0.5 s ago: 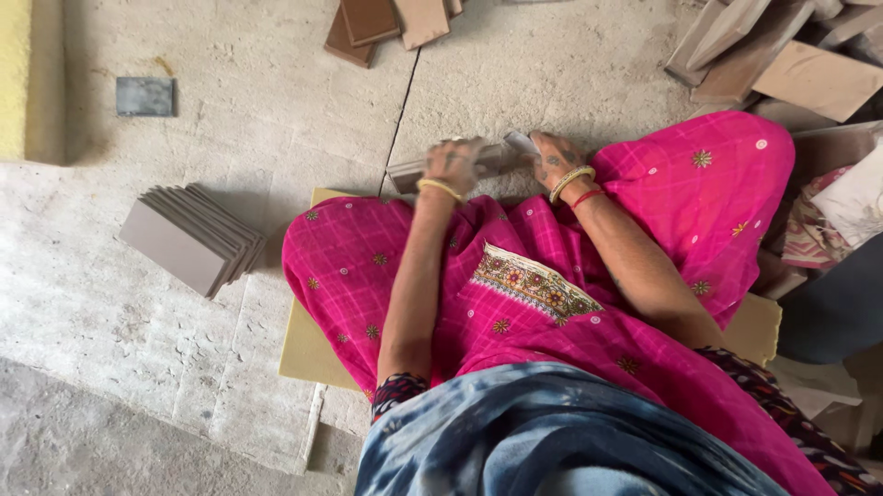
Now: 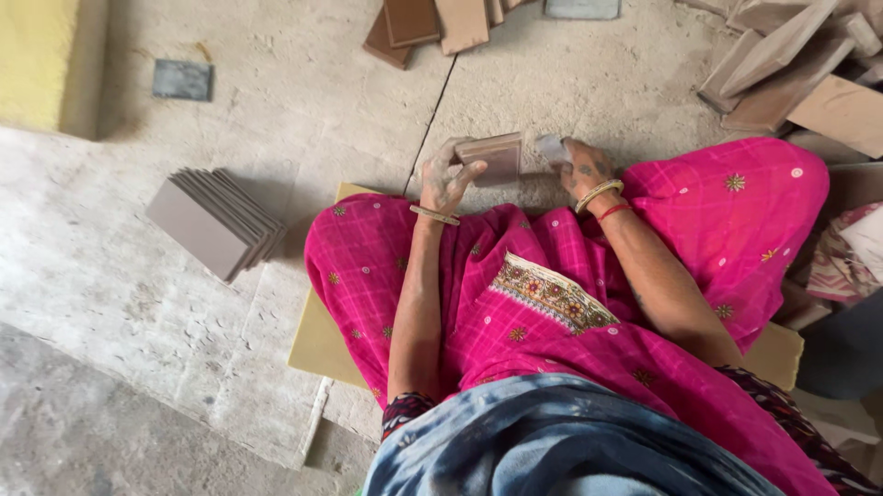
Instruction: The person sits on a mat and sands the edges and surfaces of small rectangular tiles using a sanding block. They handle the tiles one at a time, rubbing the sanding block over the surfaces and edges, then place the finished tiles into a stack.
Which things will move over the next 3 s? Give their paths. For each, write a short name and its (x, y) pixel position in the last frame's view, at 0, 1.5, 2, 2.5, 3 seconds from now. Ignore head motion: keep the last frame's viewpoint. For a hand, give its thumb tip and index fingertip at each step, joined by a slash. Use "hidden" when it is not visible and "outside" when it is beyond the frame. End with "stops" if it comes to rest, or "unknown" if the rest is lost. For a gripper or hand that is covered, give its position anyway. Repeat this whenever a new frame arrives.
small bunch of brown rectangular tiles: (490, 158) (479, 156) (472, 156) (476, 139) (453, 151)
grey sanding block: (553, 149) (494, 139) (489, 139) (569, 127) (455, 131)
left hand: (485, 159)/(475, 138) (494, 155)/(498, 150) (488, 153)/(492, 144) (472, 146)/(463, 128) (471, 153)/(469, 140)
right hand: (562, 159)/(561, 147) (490, 148)/(473, 117) (488, 142)/(473, 111) (579, 135)/(570, 107) (459, 137)/(440, 108)

